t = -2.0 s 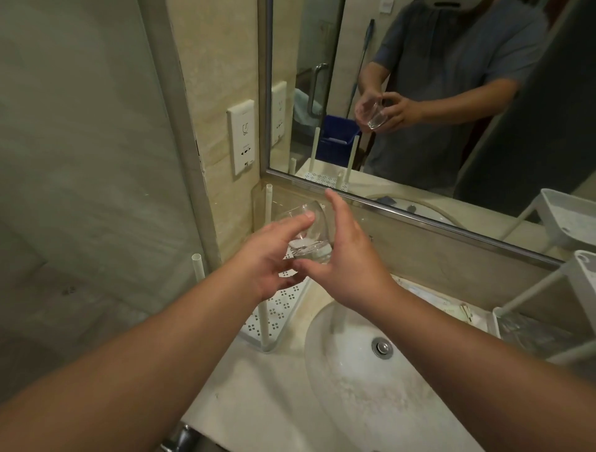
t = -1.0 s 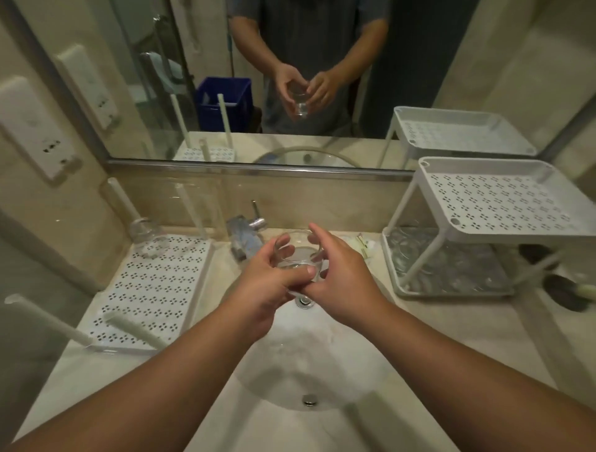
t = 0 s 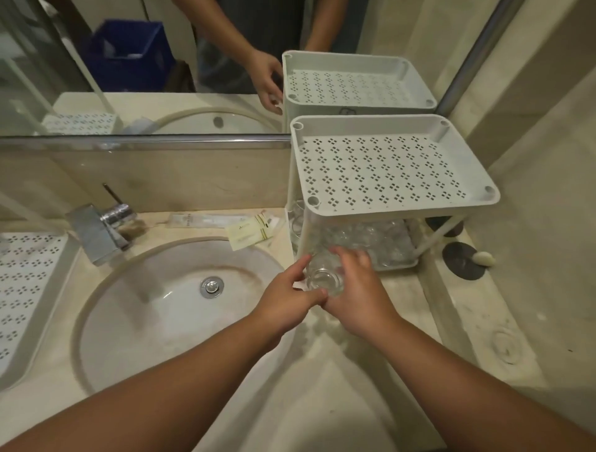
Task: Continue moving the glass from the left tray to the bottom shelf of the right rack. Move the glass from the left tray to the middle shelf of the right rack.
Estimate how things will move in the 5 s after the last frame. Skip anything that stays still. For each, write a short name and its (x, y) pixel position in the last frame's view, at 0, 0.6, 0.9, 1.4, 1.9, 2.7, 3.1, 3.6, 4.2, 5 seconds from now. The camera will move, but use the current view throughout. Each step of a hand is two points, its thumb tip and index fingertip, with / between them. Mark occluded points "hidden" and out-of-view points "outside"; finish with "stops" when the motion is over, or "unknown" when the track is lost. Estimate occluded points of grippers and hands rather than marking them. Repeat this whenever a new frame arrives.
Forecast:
clear drinking glass: (325, 273) (328, 251) (329, 249) (327, 252) (325, 253) hidden hidden hidden hidden hidden
clear drinking glass: outside outside outside outside outside outside outside outside (3, 241) outside
left hand: (328, 292)/(312, 251) (351, 273)/(323, 245) (347, 271)/(327, 246) (346, 274)/(328, 255) (320, 284)/(312, 269) (71, 278)/(84, 253) outside outside outside outside
right hand: (315, 296)/(328, 246) (330, 267)/(331, 218) (333, 265)/(328, 226) (335, 265)/(323, 228) (329, 259)/(325, 233) (77, 272)/(67, 267) outside outside outside outside

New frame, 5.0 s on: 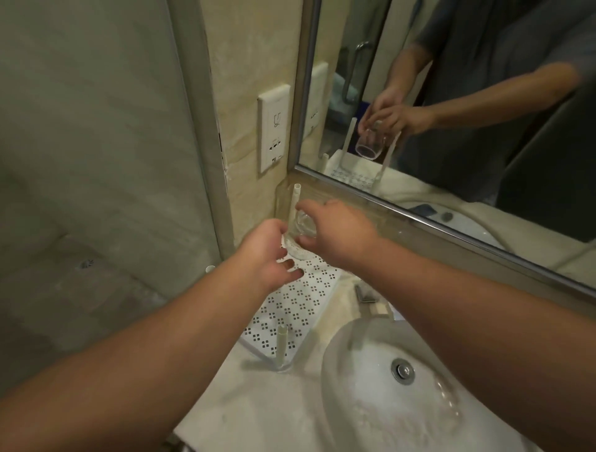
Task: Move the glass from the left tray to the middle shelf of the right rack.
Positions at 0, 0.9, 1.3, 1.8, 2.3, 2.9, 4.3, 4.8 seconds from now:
clear drinking glass: (302, 234) (312, 260) (338, 248) (370, 248) (486, 291) outside outside outside
left hand: (288, 233)/(289, 236) (294, 231)/(346, 276) (341, 225)/(341, 238) (413, 280)/(373, 202) (567, 344)/(515, 250) outside outside outside
right hand: (294, 233)/(295, 200) (302, 281)/(299, 232) (333, 292)/(354, 250) (362, 300)/(405, 230) (493, 339)/(550, 282) outside outside outside

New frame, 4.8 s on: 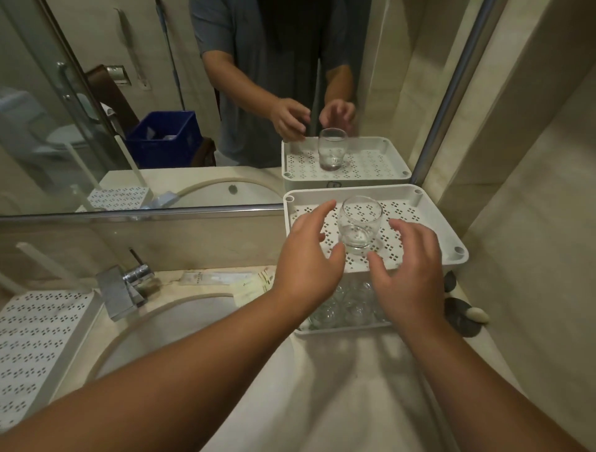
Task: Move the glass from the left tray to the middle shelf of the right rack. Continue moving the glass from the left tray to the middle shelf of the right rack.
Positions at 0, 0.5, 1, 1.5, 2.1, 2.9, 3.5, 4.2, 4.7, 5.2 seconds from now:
clear drinking glass: (326, 313) (326, 313) (326, 313) (324, 310) (324, 324) (322, 324) (324, 227) (315, 222) stops
left hand: (340, 242)/(334, 197) (306, 330)/(311, 306) (299, 355)/(299, 338) (293, 360)/(297, 346) (316, 360)/(301, 311) (344, 352)/(318, 293) (351, 251)/(314, 197) (336, 234)/(304, 198) (311, 276)/(279, 226) (299, 325)/(279, 288)
right hand: (372, 252)/(392, 222) (346, 328)/(349, 305) (328, 331)/(316, 313) (332, 328)/(322, 321) (335, 337)/(329, 334) (326, 343)/(316, 332) (324, 243)/(354, 193) (337, 258)/(341, 231) (331, 297)/(328, 284) (308, 328)/(306, 318)

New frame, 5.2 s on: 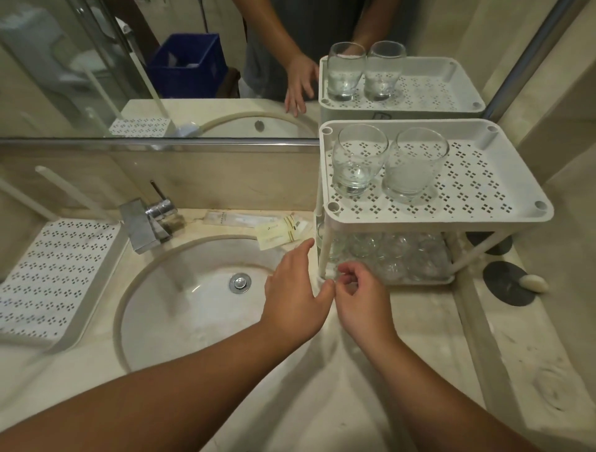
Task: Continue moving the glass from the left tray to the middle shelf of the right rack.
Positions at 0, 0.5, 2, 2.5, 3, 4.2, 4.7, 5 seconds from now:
clear drinking glass: hidden (332, 234) (361, 277) (438, 264) (527, 149) (474, 165) stops
left hand: (328, 275)/(308, 234) (321, 279)/(303, 247) (342, 307)/(331, 262) (411, 279)/(407, 227) (496, 186)/(488, 138) (397, 279)/(415, 267) (363, 278)/(362, 258) (353, 272)/(350, 255)
right hand: (338, 279)/(335, 269) (339, 257)/(334, 238) (362, 294)/(367, 298) (425, 293)/(436, 299) (516, 173)/(529, 178) (439, 270)/(436, 261) (367, 244)/(364, 235) (361, 240)/(358, 244)

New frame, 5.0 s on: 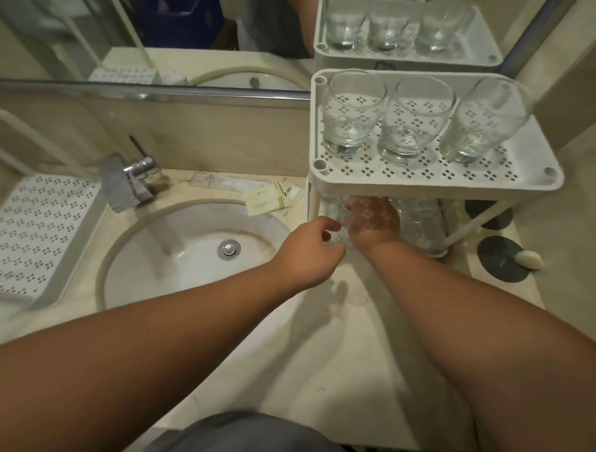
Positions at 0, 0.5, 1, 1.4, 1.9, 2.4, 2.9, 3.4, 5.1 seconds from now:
clear drinking glass: (339, 212) (340, 215) (355, 243) (374, 214) outside (478, 14) (446, 67) (430, 95) (429, 86)
left hand: (340, 239)/(339, 222) (321, 243)/(324, 229) (320, 261)/(326, 228) (337, 245)/(357, 193) (442, 42)/outside (443, 78)/(428, 33) (434, 91)/(400, 79) (400, 102)/(391, 42) (297, 223)/(292, 186)
right hand: (353, 208)/(350, 213) (349, 211)/(349, 215) (359, 252)/(358, 253) (384, 240)/(378, 236) outside (494, 9)/(490, 3) (461, 54)/(457, 52) (475, 68)/(446, 64) (333, 213)/(338, 203)

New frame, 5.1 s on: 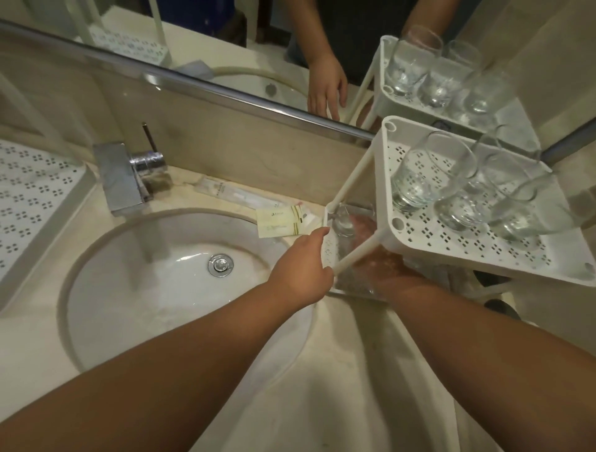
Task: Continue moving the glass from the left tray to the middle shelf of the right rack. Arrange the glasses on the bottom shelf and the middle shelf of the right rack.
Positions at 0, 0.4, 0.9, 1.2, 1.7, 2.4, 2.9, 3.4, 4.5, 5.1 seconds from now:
clear drinking glass: hidden hidden hidden hidden (375, 270) (439, 322) (571, 199) (563, 58) (452, 140) (459, 152)
left hand: (328, 263)/(326, 221) (318, 265)/(318, 224) (324, 274)/(316, 233) (324, 277)/(314, 237) (322, 302)/(316, 255) (403, 336)/(410, 280) (466, 231)/(494, 158) (458, 154)/(467, 88) (407, 186)/(409, 114) (354, 272)/(355, 212)

